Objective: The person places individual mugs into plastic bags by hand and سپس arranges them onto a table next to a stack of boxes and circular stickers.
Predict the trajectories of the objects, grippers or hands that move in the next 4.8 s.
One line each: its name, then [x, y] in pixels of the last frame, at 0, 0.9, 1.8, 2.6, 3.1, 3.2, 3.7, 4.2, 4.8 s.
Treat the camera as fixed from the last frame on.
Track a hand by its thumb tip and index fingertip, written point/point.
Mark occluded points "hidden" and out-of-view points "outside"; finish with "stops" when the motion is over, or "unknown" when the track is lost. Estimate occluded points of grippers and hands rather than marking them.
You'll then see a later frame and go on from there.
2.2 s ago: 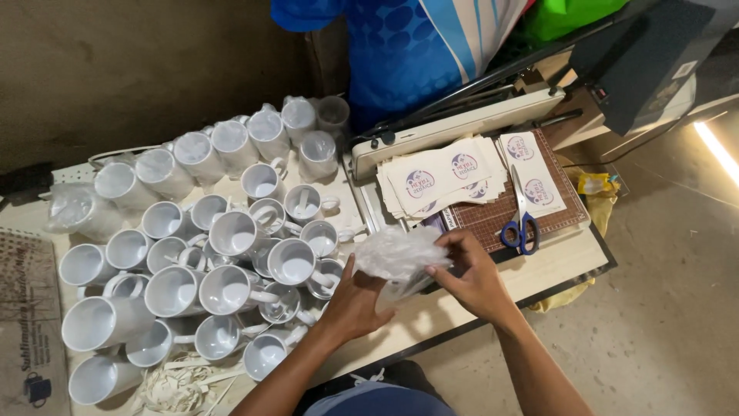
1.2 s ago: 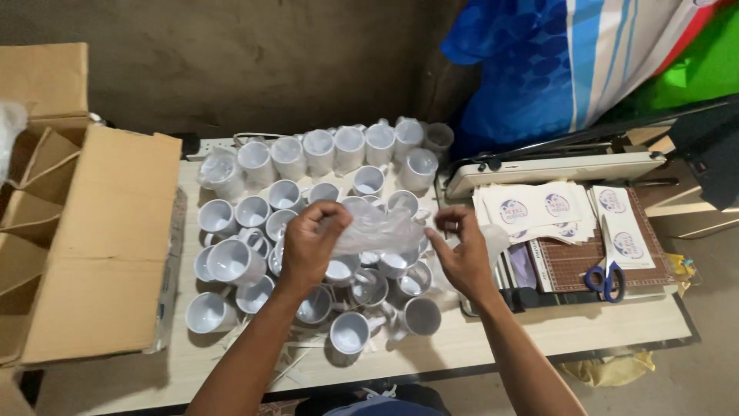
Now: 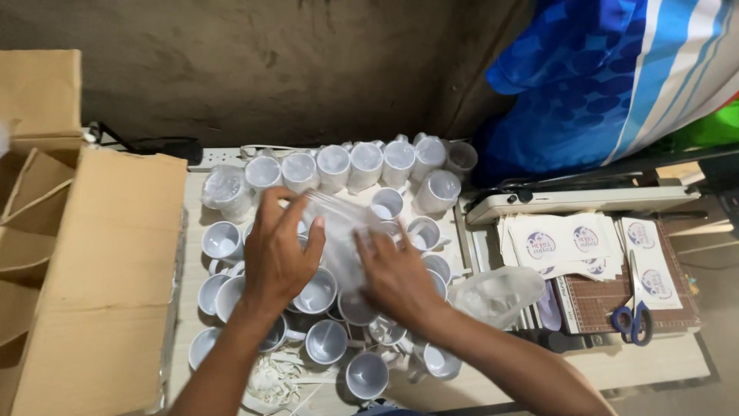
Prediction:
white ceramic mug: [387, 206] [376, 211] [339, 219] [371, 198] [380, 210] [380, 219] [362, 246] [348, 259] [337, 245]
clear plastic bag: [342, 235] [317, 210] [297, 207] [372, 195] [379, 216] [390, 232] [375, 255] [343, 250] [338, 221]
left hand: [321, 226]/[307, 199] [285, 221]/[287, 177] [310, 233]/[332, 189] [346, 250]/[350, 225] [383, 315]/[395, 296] [349, 259]/[352, 226] [328, 218]/[350, 217] [305, 228]/[348, 226] [303, 228]/[343, 218]
right hand: [360, 292]/[360, 226] [363, 215]/[378, 190] [356, 273]/[331, 249] [359, 241]/[405, 199] [362, 243]/[414, 209] [360, 253]/[411, 216] [379, 290]/[377, 256] [366, 233]/[388, 189] [372, 247]/[368, 234]

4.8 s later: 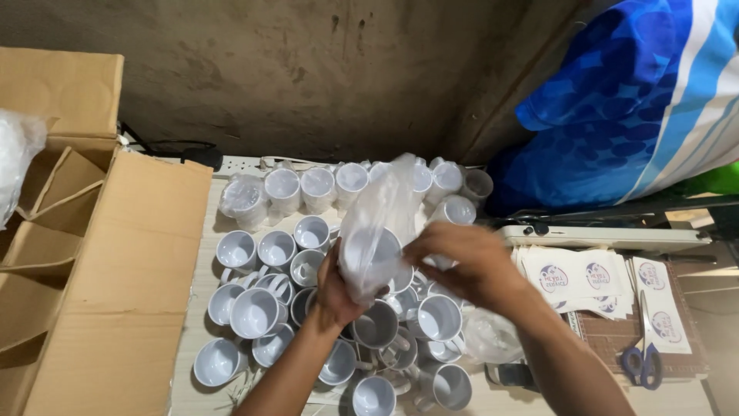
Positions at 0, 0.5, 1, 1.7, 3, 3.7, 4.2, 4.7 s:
white ceramic mug: [371, 260] [384, 282] [373, 275] [398, 203] [391, 220] [413, 205] stops
clear plastic bag: [376, 237] [374, 264] [370, 266] [398, 203] [391, 219] [413, 206] stops
clear plastic bag: [492, 336] [492, 336] [492, 336] [492, 336] [492, 336] [561, 297] [568, 336] [654, 366]
left hand: [335, 240]/[374, 233] [350, 250]/[389, 249] [344, 251]/[380, 253] [340, 213]/[373, 216] [320, 231]/[325, 227] [393, 271]/[397, 257] [502, 400]/[504, 377] [496, 357]/[511, 311]
right hand: [417, 267]/[415, 254] [385, 262]/[394, 232] [368, 304]/[386, 282] [402, 227]/[418, 178] [381, 212]/[399, 185] [530, 287]/[527, 284] [498, 334]/[498, 315] [528, 349]/[525, 344]

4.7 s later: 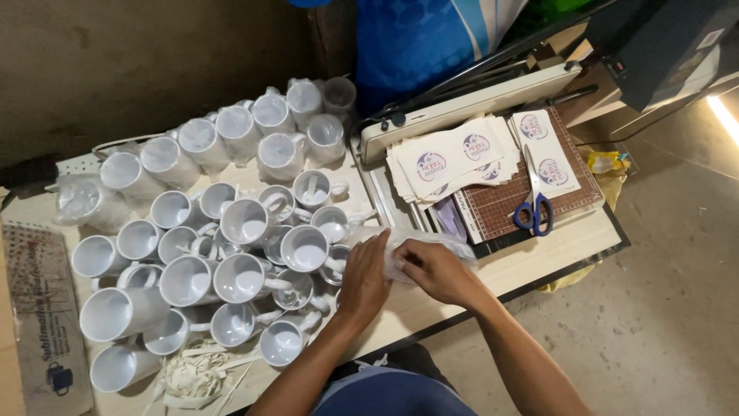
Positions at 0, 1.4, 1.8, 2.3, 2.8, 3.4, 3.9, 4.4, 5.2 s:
clear plastic bag: [416, 254] [216, 275] [157, 250] [135, 224] [89, 229] [102, 237] [76, 230] [29, 210] [45, 216]
left hand: [389, 280]/[385, 232] [197, 234]/[205, 234] [135, 233]/[147, 233] [117, 218]/[125, 215] [166, 235]/[139, 204] [135, 223]/[154, 221] [73, 229]/[78, 206] [29, 232]/[12, 187] [54, 247]/[29, 203]
right hand: [401, 264]/[401, 260] [294, 214]/[291, 206] [260, 170]/[252, 169] [216, 215]/[214, 204] [200, 200]/[194, 193] [175, 206]/[167, 187] [154, 212]/[170, 178] [140, 208]/[127, 183] [228, 215]/[231, 187]

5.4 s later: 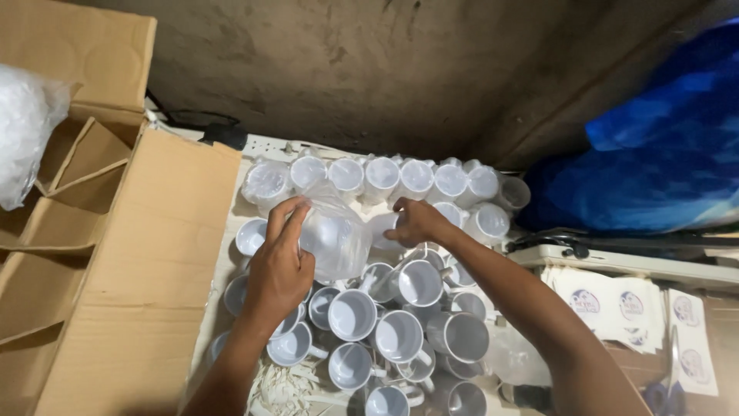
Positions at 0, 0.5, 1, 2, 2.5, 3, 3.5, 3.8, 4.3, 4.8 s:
white ceramic mug: [386, 232] [469, 233] [412, 250] [460, 248] [390, 271] [386, 243] [387, 248] [404, 268] [379, 274] [369, 223]
clear plastic bag: [334, 235] [371, 248] [394, 214] [465, 259] [405, 275] [392, 235] [391, 238] [400, 259] [370, 270] [365, 225]
left hand: [304, 253]/[308, 205] [350, 263]/[361, 210] [421, 314]/[447, 270] [451, 291]/[444, 231] [356, 234]/[399, 235] [368, 237]/[413, 229] [379, 241]/[425, 232] [380, 248]/[427, 239] [347, 253]/[382, 252] [360, 243]/[347, 194]
right hand: [390, 238]/[400, 210] [513, 258]/[476, 218] [418, 296]/[443, 251] [508, 279]/[453, 231] [463, 288]/[476, 240] [464, 287]/[464, 227] [449, 303]/[471, 202] [420, 237]/[422, 225] [361, 323]/[387, 286] [394, 271]/[408, 189]

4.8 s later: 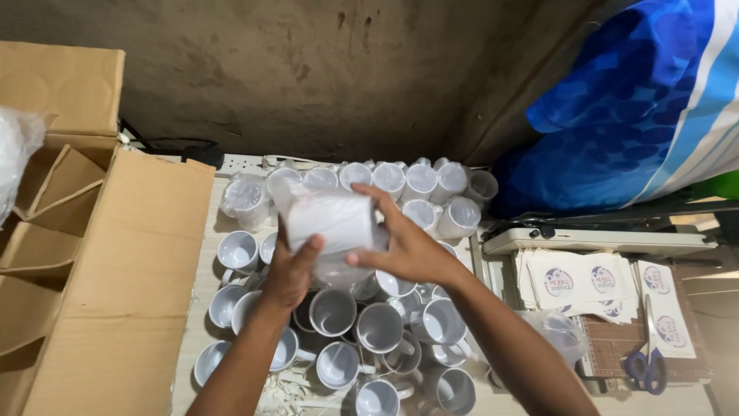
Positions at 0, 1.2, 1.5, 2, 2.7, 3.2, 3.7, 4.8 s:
white ceramic mug: [331, 223] [359, 227] [366, 219] [374, 207] stops
clear plastic bag: [329, 225] [359, 228] [366, 221] [374, 208] stops
clear plastic bag: [550, 336] [550, 336] [550, 336] [628, 323] outside outside hidden [171, 203]
left hand: [320, 238]/[309, 199] [318, 232]/[315, 216] [325, 238]/[323, 220] [398, 290]/[401, 267] [538, 343]/[537, 310] [529, 344]/[520, 321] [367, 353]/[382, 352] [228, 249]/[222, 204]
right hand: [350, 258]/[359, 185] [371, 230]/[345, 207] [380, 225]/[366, 194] [566, 298]/[566, 290] [524, 368]/[518, 364] [519, 410]/[511, 393] [472, 365]/[473, 333] [323, 233]/[314, 203]

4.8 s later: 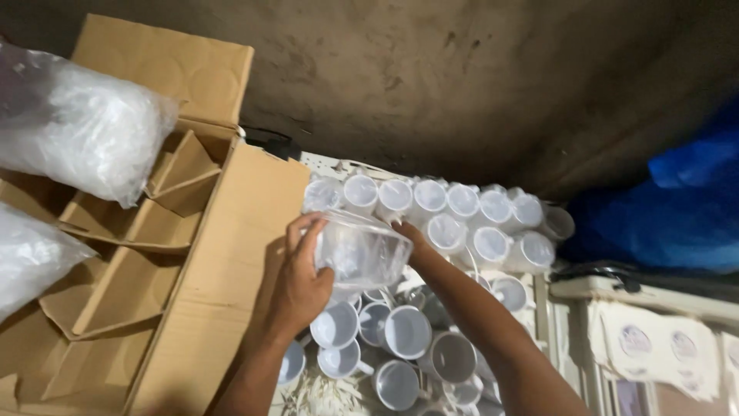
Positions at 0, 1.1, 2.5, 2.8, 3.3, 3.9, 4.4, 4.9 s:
white ceramic mug: [383, 240] [470, 330] [502, 276] [496, 295] [450, 300] [413, 304] [397, 300] [425, 315]
clear plastic bag: [358, 251] [456, 276] [482, 298] [497, 328] [438, 310] [425, 300] [414, 292] [422, 316]
left hand: [322, 268]/[325, 221] [424, 313]/[442, 262] outside [449, 304]/[439, 250] [392, 273]/[424, 273] [371, 273]/[410, 272] [367, 275]/[405, 271] [394, 284]/[432, 283]
right hand: [383, 250]/[378, 218] [443, 358]/[495, 328] [485, 364]/[498, 330] [497, 320]/[515, 273] [441, 326]/[474, 268] [518, 279]/[520, 259] [493, 328]/[499, 315] [456, 277]/[455, 271]

